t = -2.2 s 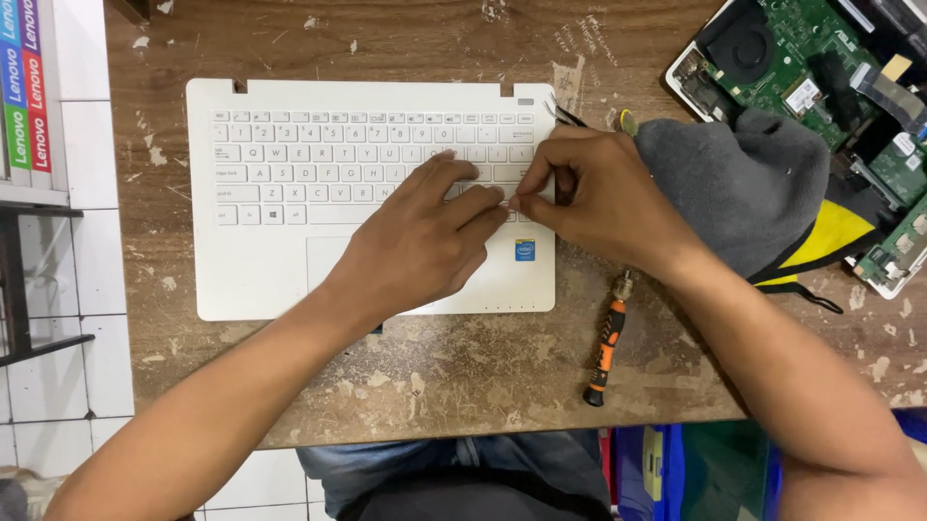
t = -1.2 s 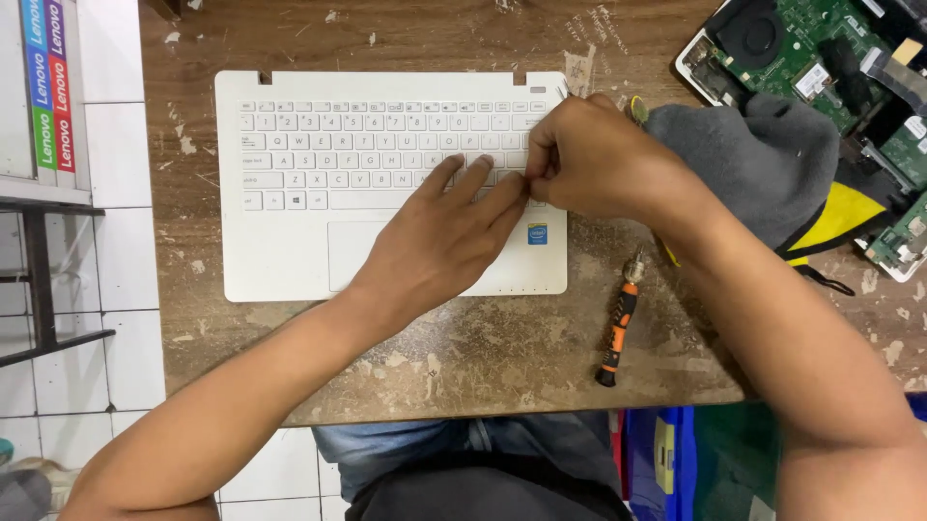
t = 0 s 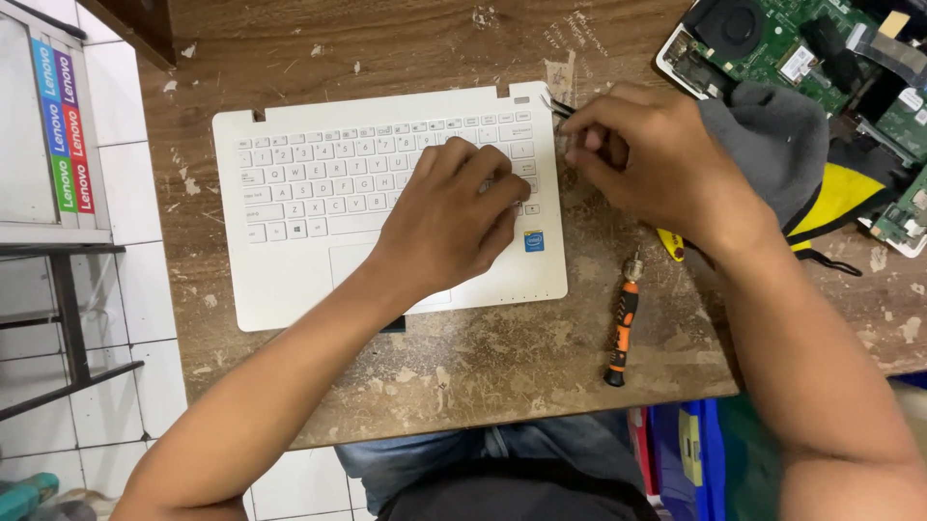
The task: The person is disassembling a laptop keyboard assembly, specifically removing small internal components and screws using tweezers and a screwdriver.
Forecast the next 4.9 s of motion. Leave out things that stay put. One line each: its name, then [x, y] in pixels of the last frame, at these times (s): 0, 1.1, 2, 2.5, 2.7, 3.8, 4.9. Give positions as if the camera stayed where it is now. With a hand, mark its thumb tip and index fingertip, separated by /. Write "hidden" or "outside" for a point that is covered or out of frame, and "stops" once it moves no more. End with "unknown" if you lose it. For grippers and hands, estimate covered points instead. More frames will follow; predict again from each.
black curved tweezers: [571, 113] [564, 137] [538, 160] [562, 142] [546, 150] [550, 124] [550, 124]
small white keycap: hidden [499, 182] [501, 190] [494, 179] [499, 184] [525, 211] [522, 220]
left hand: [516, 207]/[520, 197] [494, 191]/[496, 179] [489, 202]/[501, 185] [483, 189]/[485, 177] [497, 193]/[495, 163] [522, 228]/[520, 197] [519, 234]/[516, 203]
right hand: [574, 147]/[566, 135] [565, 155]/[546, 142] [540, 186]/[533, 168] [561, 157]/[556, 143] [556, 167]/[558, 160] [532, 211]/[537, 213] [532, 222]/[529, 223]

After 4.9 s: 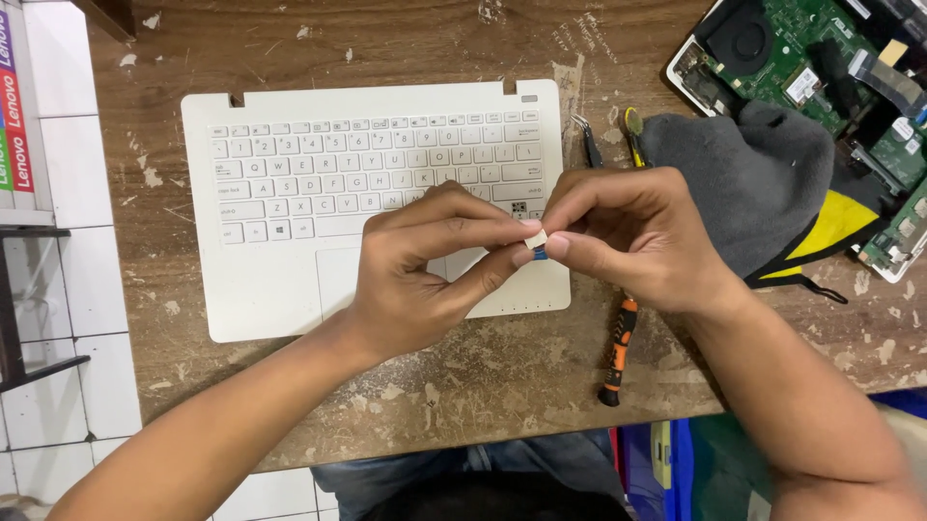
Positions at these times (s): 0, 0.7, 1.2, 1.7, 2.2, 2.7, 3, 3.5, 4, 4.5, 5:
small white keycap: [536, 240] [526, 222] [527, 227] [522, 219] [518, 218] [511, 206] [510, 215] [511, 208] [518, 205] stops
left hand: [531, 255]/[533, 224] [527, 233]/[521, 215] [524, 234]/[517, 222] [515, 220]/[517, 222] [510, 220]/[516, 219] [504, 214]/[507, 218] [502, 220]/[503, 228] [509, 217]/[513, 204] [496, 222]/[498, 199] [482, 214]/[502, 207] [461, 214]/[508, 204]
right hand: [545, 242]/[541, 242] [532, 233]/[527, 210] [531, 242]/[528, 218] [525, 235]/[519, 207] [515, 229]/[522, 209] [524, 207]/[521, 211] [530, 220]/[527, 222] [523, 208]/[524, 209] [530, 208]/[528, 202] [523, 196]/[532, 190] [524, 200]/[533, 190]

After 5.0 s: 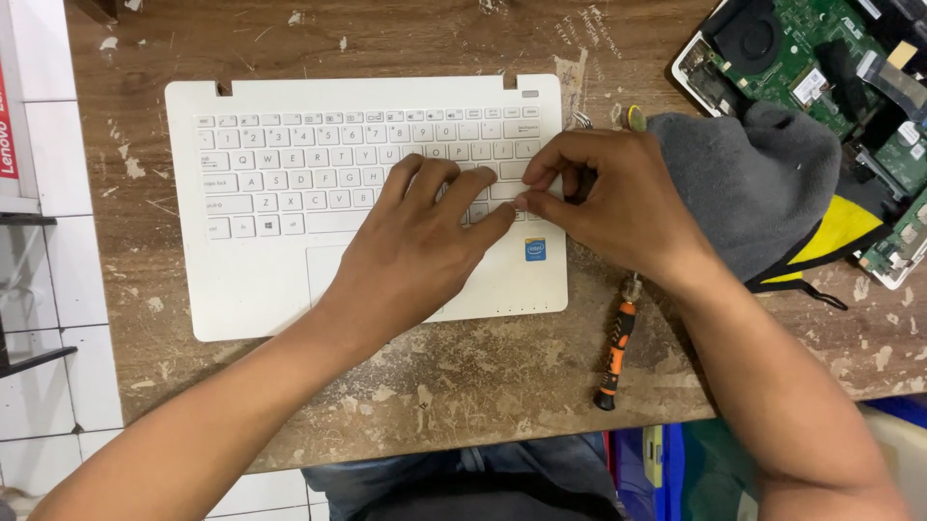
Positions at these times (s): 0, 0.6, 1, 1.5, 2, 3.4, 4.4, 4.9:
left hand: [458, 212]/[507, 203] [492, 233]/[491, 213] [497, 216]/[490, 214] [503, 224]/[507, 208] [468, 270]/[523, 199] [503, 243]/[497, 215] [517, 252]/[506, 198] [515, 245]/[493, 182]
right hand: [523, 198]/[533, 189] [528, 194]/[540, 203] [525, 194]/[532, 202] [553, 193]/[542, 192] [550, 222]/[538, 210] [542, 190]/[519, 202] [559, 192]/[561, 174] [533, 216]/[510, 205]

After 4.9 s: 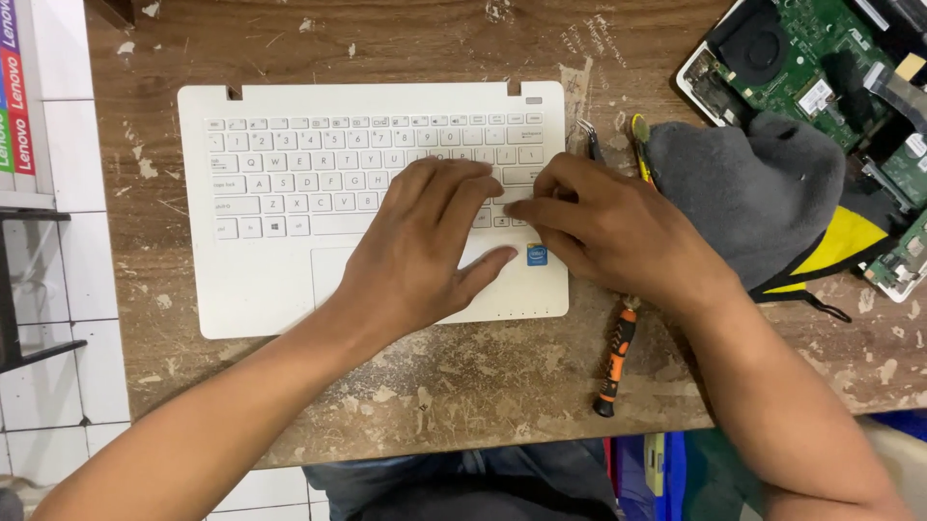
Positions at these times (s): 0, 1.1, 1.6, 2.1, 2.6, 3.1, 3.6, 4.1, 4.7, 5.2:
white laptop keyboard top case: [377, 204] [377, 204] [377, 204] [365, 206] [369, 209] [358, 210] [362, 211] [387, 202] [390, 203] [396, 203]
left hand: [517, 250]/[496, 188] [512, 251]/[502, 199] [510, 250]/[502, 217] [525, 268]/[500, 211] [468, 151]/[412, 71] [457, 106]/[374, 93] [463, 108]/[382, 93] [521, 223]/[502, 160] [526, 228]/[504, 33] [534, 220]/[526, 63]
right hand: [535, 222]/[512, 210] [539, 205]/[526, 199] [547, 197]/[567, 192] [558, 203]/[556, 155] [564, 210]/[552, 154] [519, 221]/[502, 197] [512, 225]/[497, 199] [531, 203]/[515, 174] [533, 213]/[516, 193] [531, 206]/[508, 178]

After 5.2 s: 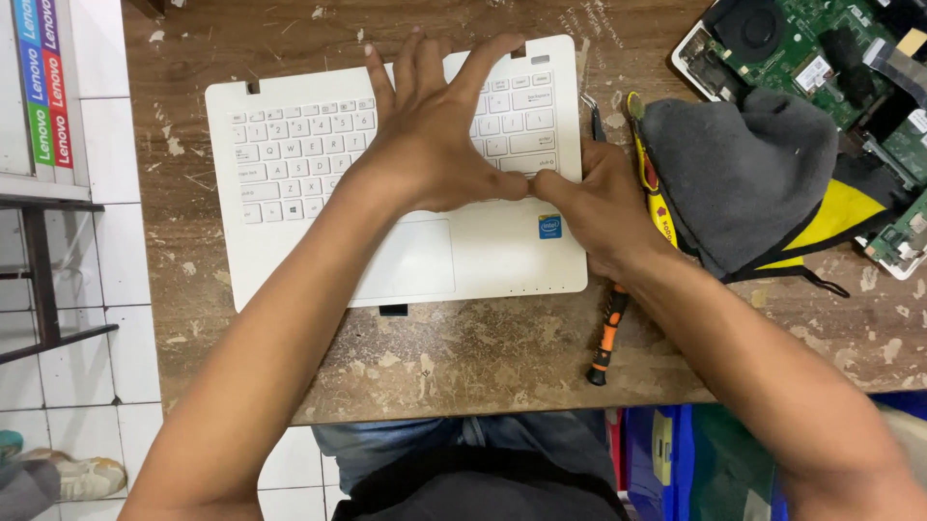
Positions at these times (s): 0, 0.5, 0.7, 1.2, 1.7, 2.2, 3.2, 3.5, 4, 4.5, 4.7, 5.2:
small white keycap: [510, 181] [510, 181] [510, 181] [510, 181] hidden hidden hidden hidden [519, 172] [541, 153] [543, 154] [534, 166]
left hand: [530, 194]/[523, 44] [528, 193]/[515, 28] [523, 188]/[522, 59] [532, 201]/[528, 172] [526, 190]/[512, 189] [529, 173]/[512, 193] [503, 176]/[497, 183] [510, 189]/[502, 187] [498, 189]/[486, 201] [506, 186]/[509, 185] [511, 185]/[505, 189] [550, 211]/[540, 183]
right hand: [530, 184]/[507, 157] [536, 182]/[517, 163] [544, 177]/[525, 151] [551, 169]/[568, 204] [585, 152]/[618, 166] [581, 161]/[595, 142] [542, 184]/[529, 178] [540, 182]/[526, 180] [544, 177]/[534, 174] [567, 161]/[561, 162] [566, 171]/[566, 167] [562, 184]/[563, 189]

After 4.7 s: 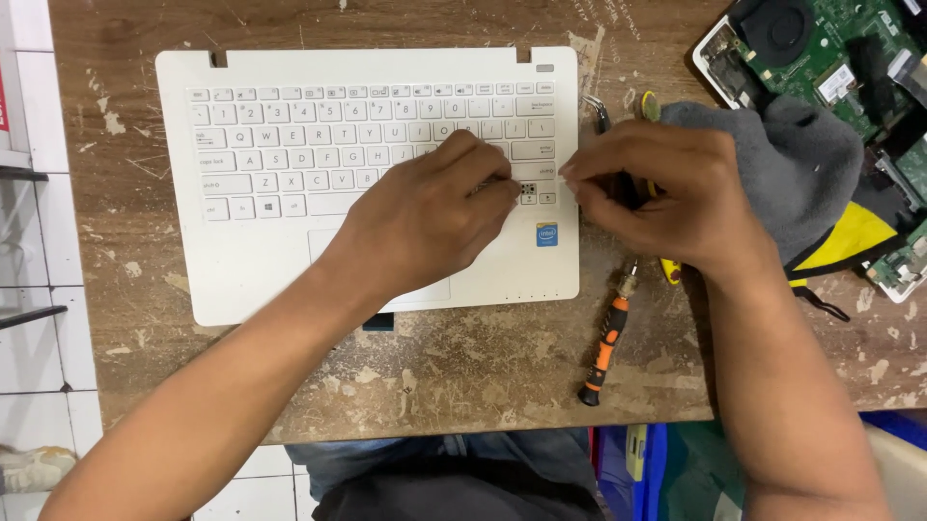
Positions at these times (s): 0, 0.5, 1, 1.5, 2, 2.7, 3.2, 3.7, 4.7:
small white keycap: [563, 177] [555, 196] [566, 211] [554, 211] [550, 209] [569, 227] [582, 246] [583, 255] [589, 256]
left hand: [508, 191]/[501, 196] [553, 226]/[543, 194] [558, 225]/[557, 218] [546, 221]/[546, 223] [543, 217]/[542, 221] [557, 238]/[571, 213] [565, 262]/[569, 233] [566, 271]/[567, 245] [565, 273]/[563, 252]
right hand: [572, 180]/[573, 178] [568, 197]/[570, 203] [569, 206]/[565, 223] [555, 229]/[561, 175] [548, 218]/[553, 218] [561, 228]/[566, 240] [579, 263]/[570, 255] [584, 269]/[575, 266] [581, 273]/[578, 267]

